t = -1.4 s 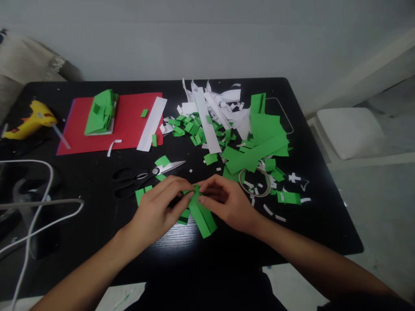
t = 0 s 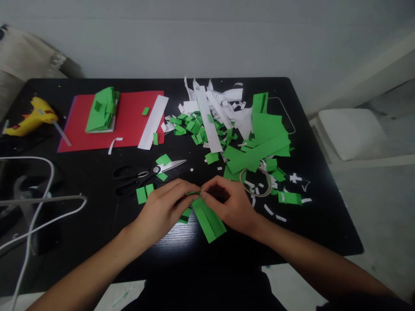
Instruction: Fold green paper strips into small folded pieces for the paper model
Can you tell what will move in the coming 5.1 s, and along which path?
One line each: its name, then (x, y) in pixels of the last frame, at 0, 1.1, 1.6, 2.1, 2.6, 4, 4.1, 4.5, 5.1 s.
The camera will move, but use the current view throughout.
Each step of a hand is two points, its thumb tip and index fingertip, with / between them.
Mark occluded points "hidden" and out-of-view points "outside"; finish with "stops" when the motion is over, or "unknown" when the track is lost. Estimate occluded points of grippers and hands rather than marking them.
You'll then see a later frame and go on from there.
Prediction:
creased green paper strip: (206, 215) (194, 217) (196, 214) (204, 225) (203, 225) (198, 223) (200, 222) (199, 222) (194, 218)
left hand: (196, 195)/(201, 194) (190, 194)/(194, 195) (192, 196)/(194, 196) (195, 200)/(198, 202) (196, 199)/(199, 201) (190, 196)/(199, 197) (190, 196)/(199, 196) stops
right hand: (200, 194)/(201, 195) (198, 196)/(195, 189) (198, 196)/(194, 190) (198, 206)/(198, 197) (201, 208)/(204, 203) (200, 198)/(202, 190) (201, 197)/(200, 187) (198, 197)/(195, 189) (198, 194)/(196, 190)

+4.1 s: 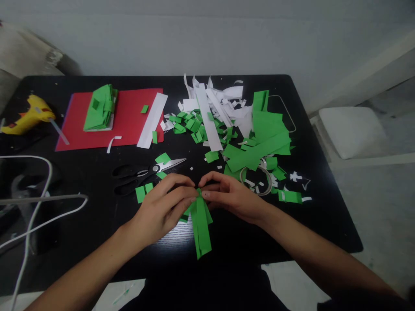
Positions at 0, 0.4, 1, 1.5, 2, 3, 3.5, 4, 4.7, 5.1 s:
creased green paper strip: (200, 221) (199, 221) (194, 217) (195, 220) (196, 220) (196, 217) (197, 219) (207, 219) (209, 218) (209, 222)
left hand: (190, 195)/(199, 195) (189, 198)/(201, 194) (190, 197)/(200, 192) (191, 199)/(200, 193) (192, 199)/(201, 193) (192, 193)/(197, 191) (194, 194)/(193, 190) (195, 198)/(201, 195) (193, 197)/(198, 197) (194, 202)/(200, 205)
right hand: (201, 196)/(200, 186) (198, 196)/(195, 188) (198, 192)/(196, 189) (198, 195)/(195, 189) (198, 194)/(196, 189) (198, 195)/(198, 186) (195, 203)/(198, 190) (200, 197)/(202, 194) (200, 198)/(200, 196) (199, 208)/(201, 201)

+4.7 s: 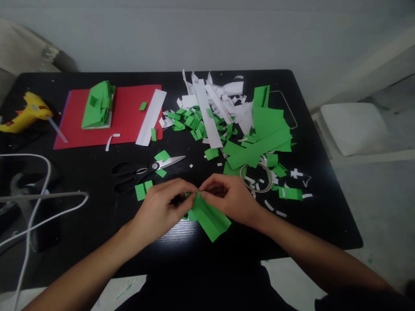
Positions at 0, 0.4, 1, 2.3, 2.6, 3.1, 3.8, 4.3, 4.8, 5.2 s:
creased green paper strip: (209, 215) (209, 219) (211, 222) (210, 223) (209, 226) (208, 225) (209, 228) (198, 225) (196, 219) (195, 227)
left hand: (193, 195)/(198, 194) (194, 199)/(200, 203) (193, 202)/(200, 200) (191, 203)/(200, 204) (194, 202)/(197, 207) (193, 200)/(195, 205) (194, 207)/(199, 212) (193, 197)/(193, 202) (194, 191)/(193, 196) (194, 199)/(194, 203)
right hand: (199, 196)/(199, 193) (199, 205)/(200, 199) (200, 205)/(201, 204) (199, 208)/(201, 204) (198, 208)/(200, 205) (199, 206)/(199, 201) (200, 208)/(199, 206) (198, 199)/(197, 195) (198, 201)/(195, 188) (197, 205)/(194, 194)

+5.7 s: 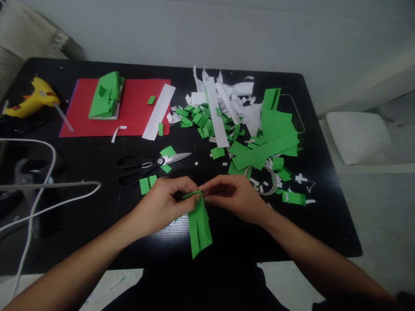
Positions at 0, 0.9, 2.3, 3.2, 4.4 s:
creased green paper strip: (198, 222) (203, 223) (213, 228) (211, 225) (205, 183)
left hand: (199, 195)/(198, 202) (199, 195)/(200, 201) (195, 206)/(201, 211) (198, 193)/(202, 193) (195, 192)/(200, 181)
right hand: (202, 203)/(199, 191) (201, 199)/(202, 192) (206, 205)/(206, 205) (205, 202)/(207, 197) (216, 176)/(214, 163)

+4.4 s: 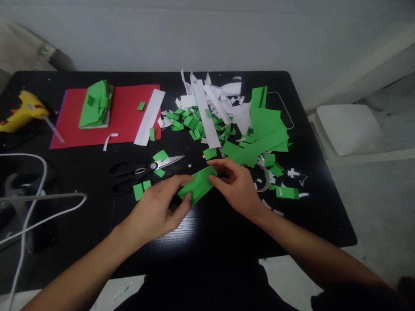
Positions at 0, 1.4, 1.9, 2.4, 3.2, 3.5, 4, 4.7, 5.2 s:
creased green paper strip: (198, 185) (192, 195) (192, 209) (199, 223) (203, 239) (199, 222) (198, 224) (201, 223) (202, 223)
left hand: (189, 195)/(192, 183) (189, 194)/(197, 179) (188, 188)/(194, 186) (181, 205)/(203, 211) (183, 209)/(189, 211) (189, 191)/(186, 201) (193, 191)/(189, 204) stops
right hand: (209, 177)/(206, 164) (202, 185)/(202, 178) (200, 190)/(197, 181) (197, 199)/(194, 188) (198, 212)/(194, 203) (199, 200)/(199, 196) (197, 199)/(195, 197) (197, 198)/(196, 195) (198, 196)/(197, 194)

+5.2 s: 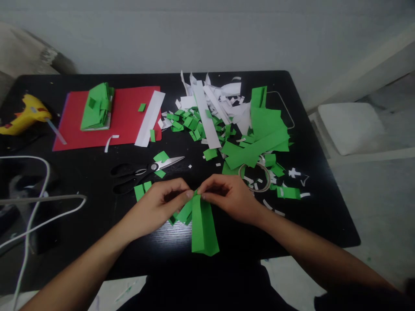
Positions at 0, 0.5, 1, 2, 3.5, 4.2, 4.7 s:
creased green paper strip: (202, 224) (200, 230) (199, 224) (200, 213) (204, 224) (202, 221) (201, 209)
left hand: (194, 191)/(188, 204) (183, 208)/(206, 212) (185, 205)/(197, 208) (183, 202)/(197, 199) (188, 198)/(200, 199) (186, 200)/(198, 199) (193, 191)/(189, 194)
right hand: (199, 197)/(198, 195) (197, 205)/(194, 198) (199, 206)/(193, 198) (199, 193)/(198, 182) (196, 201)/(196, 193) (196, 198)/(197, 187) (202, 185)/(200, 181)

